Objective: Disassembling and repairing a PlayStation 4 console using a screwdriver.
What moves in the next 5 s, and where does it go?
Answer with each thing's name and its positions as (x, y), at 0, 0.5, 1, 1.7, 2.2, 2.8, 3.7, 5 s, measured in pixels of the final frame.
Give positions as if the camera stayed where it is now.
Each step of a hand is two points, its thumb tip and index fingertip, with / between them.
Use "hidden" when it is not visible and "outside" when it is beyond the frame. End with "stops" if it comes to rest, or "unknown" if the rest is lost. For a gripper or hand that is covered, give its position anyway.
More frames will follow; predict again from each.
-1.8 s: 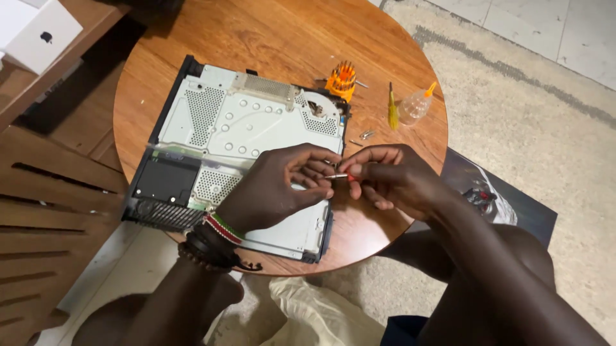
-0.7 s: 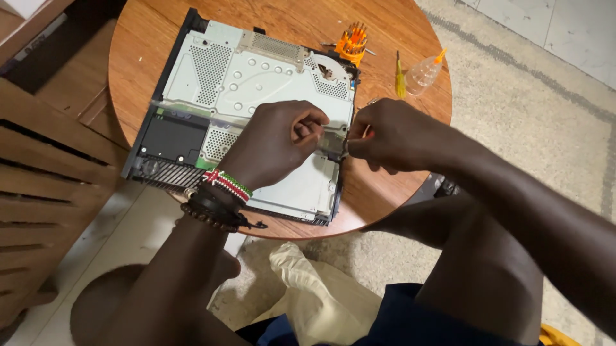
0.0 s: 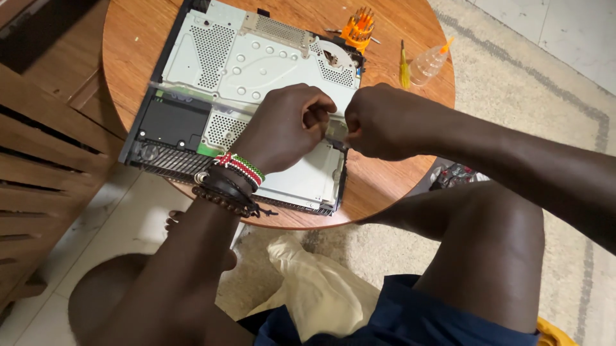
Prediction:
red-handled screwdriver: hidden hidden (379, 125) (398, 91) (397, 99) (409, 97) (419, 97) (368, 156)
small metal screwdriver bit: hidden hidden (351, 130) (378, 87) (378, 95) hidden hidden hidden
left hand: (321, 128)/(331, 111) (327, 130)/(330, 112) (346, 135)/(350, 124) (375, 83)/(375, 69) (368, 91)/(372, 84) (396, 86)/(389, 71) (384, 95)/(387, 76) (317, 109)/(319, 98)
right hand: (349, 141)/(365, 141) (363, 141)/(352, 141) (365, 135)/(362, 132) (377, 96)/(376, 88) (385, 101)/(381, 91) (387, 94)/(383, 89) (385, 101)/(385, 96) (352, 162)/(347, 147)

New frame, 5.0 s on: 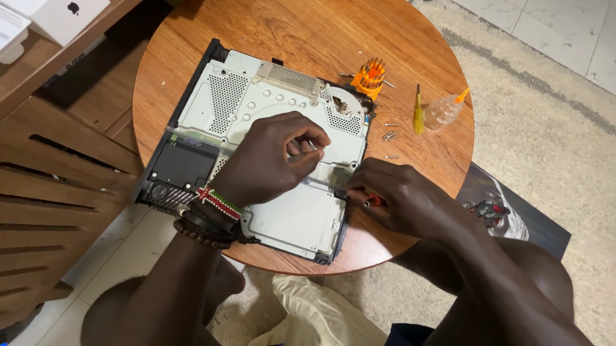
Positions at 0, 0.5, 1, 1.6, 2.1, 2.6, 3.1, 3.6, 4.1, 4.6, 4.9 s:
red-handled screwdriver: (372, 200) (378, 189) (378, 192) (374, 196) (423, 150) (411, 163) (422, 152) (425, 154) (382, 152) (383, 160) (400, 162)
small metal screwdriver bit: (391, 157) (391, 157) (391, 157) (391, 157) (391, 157) (387, 162) (393, 141) (395, 144) (373, 133) (372, 145) (370, 155)
left hand: (321, 156)/(323, 145) (321, 157)/(325, 146) (321, 159)/(324, 149) (323, 159)/(327, 150) (367, 167)/(372, 159) (378, 167)/(381, 163) (386, 154)/(384, 135) (383, 153)/(386, 144) (364, 136)/(364, 130) (359, 152)/(360, 141) (363, 163)/(358, 157)
right hand: (355, 205)/(351, 189) (353, 194)/(353, 186) (351, 196)/(357, 187) (351, 201)/(350, 187) (406, 158)/(406, 146) (394, 171)/(392, 159) (394, 149)/(391, 145) (392, 153)/(389, 146) (378, 162)/(367, 138) (378, 168)/(376, 146) (399, 156)/(391, 147)

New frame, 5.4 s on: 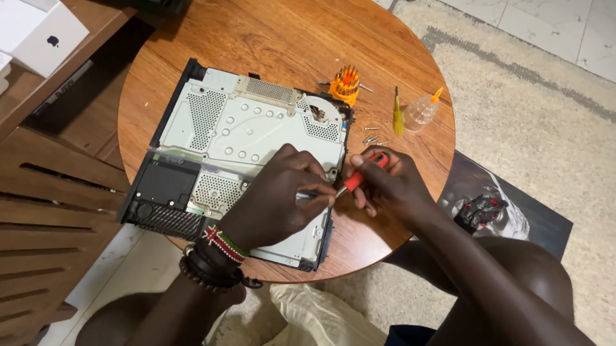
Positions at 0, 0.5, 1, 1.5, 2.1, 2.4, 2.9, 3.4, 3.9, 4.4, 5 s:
red-handled screwdriver: (362, 174) (356, 184) (345, 200) (346, 200) (346, 203) (344, 207) (341, 208) (352, 201) (344, 210) (359, 209) (364, 215)
small metal screwdriver bit: (338, 194) (332, 207) hidden hidden hidden hidden hidden hidden hidden hidden hidden
left hand: (330, 205)/(329, 197) (326, 218)/(323, 208) (321, 234)/(316, 216) (310, 219)/(311, 206) (311, 219)/(311, 206) (311, 219)/(309, 205) (316, 227)/(315, 214) (328, 248)/(324, 221) (242, 196)/(239, 184) (325, 235)/(324, 227) (331, 236)/(331, 225)
right hand: (359, 157)/(354, 170) (345, 173)/(347, 187) (329, 195)/(334, 206) (329, 197)/(336, 207) (329, 208)/(337, 208) (325, 222)/(328, 209) (320, 221)/(332, 212) (328, 212)/(349, 209) (330, 203)/(347, 221) (342, 209)/(358, 218) (351, 211)/(356, 222)

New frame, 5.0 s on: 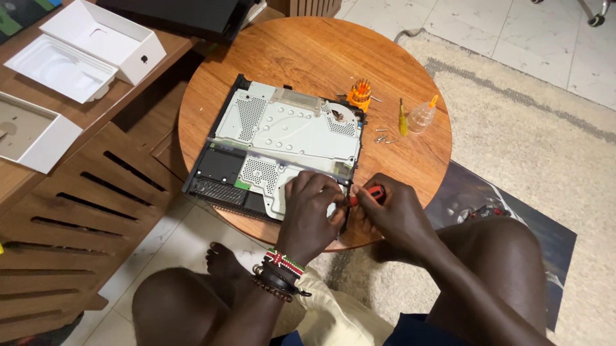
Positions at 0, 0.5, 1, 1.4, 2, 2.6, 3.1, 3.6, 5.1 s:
red-handled screwdriver: (367, 195) (378, 195) (353, 211) (361, 193) (364, 191) (362, 186) (365, 176) (342, 137) (344, 155)
small metal screwdriver bit: hidden (354, 199) (344, 202) (356, 184) (360, 176) (354, 173) (355, 162) (328, 117) (330, 140)
left hand: (340, 212)/(339, 202) (348, 204)/(349, 196) (342, 208)/(339, 197) (314, 176)/(312, 161) (315, 181)/(311, 167) (317, 168)/(307, 166) (322, 162)/(311, 162) (206, 134)/(207, 133) (223, 138)/(217, 135)
right hand: (356, 191)/(360, 203) (375, 190)/(369, 197) (354, 219)/(344, 206) (366, 199)/(358, 191) (366, 195)/(359, 185) (366, 190)/(356, 181) (368, 181)/(359, 167) (341, 136)/(333, 123) (347, 158)/(337, 148)

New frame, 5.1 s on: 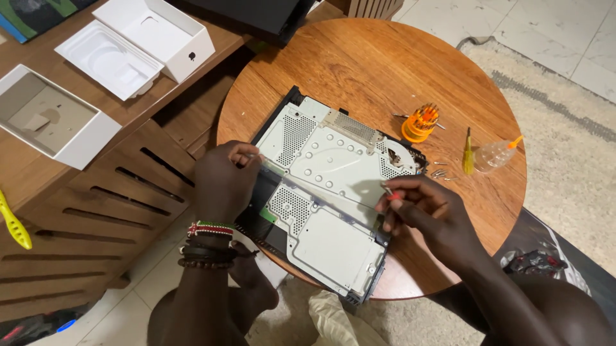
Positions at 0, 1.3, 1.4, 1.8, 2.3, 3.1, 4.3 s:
red-handled screwdriver: (395, 197) (407, 201) (414, 206) (437, 210) (434, 211) (428, 140) (434, 192)
opened PlayStation 4 console: (325, 192) (301, 192) stops
orange screwdriver bit holder: (420, 124) (420, 124) (420, 124) (420, 124) (420, 124) (430, 123) (404, 166)
small metal screwdriver bit: (386, 188) (395, 193) (403, 200) (425, 202) (422, 202) (435, 206) hidden
left hand: (261, 158)/(255, 153) (386, 199)/(381, 190) (395, 207)/(388, 195) (413, 210)/(406, 200) (408, 218)/(413, 200) (407, 193)/(412, 180) (386, 188)/(376, 154)
right hand: (399, 203)/(387, 187) (399, 209)/(395, 193) (399, 212)/(395, 199) (414, 213)/(415, 204) (419, 214)/(420, 204) (409, 140)/(429, 106) (394, 193)/(404, 148)

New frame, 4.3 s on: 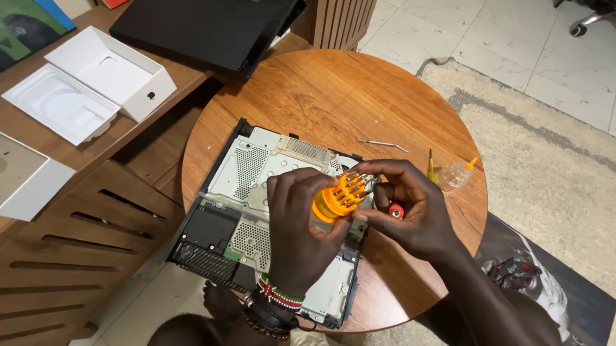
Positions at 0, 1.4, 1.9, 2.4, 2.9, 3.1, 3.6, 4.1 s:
red-handled screwdriver: (396, 211) (407, 205) (409, 208) (409, 211) (408, 213) (407, 213) (409, 213) (402, 212)
orange screwdriver bit holder: (340, 197) (345, 200) (348, 201) (346, 203) (345, 201) (344, 201) (347, 203) (348, 208)
left hand: (347, 211)/(331, 179) (356, 213)/(338, 180) (337, 209)/(344, 179) (340, 212)/(339, 181) (347, 214)/(329, 189) (349, 213)/(329, 189) (351, 214)/(330, 190) (344, 222)/(344, 196)
right hand: (358, 215)/(363, 170) (372, 198)/(371, 181) (371, 204)/(370, 191) (369, 213)/(368, 202) (367, 215)/(365, 205) (367, 214)/(367, 198) (367, 215)/(368, 207) (364, 205)/(354, 192)

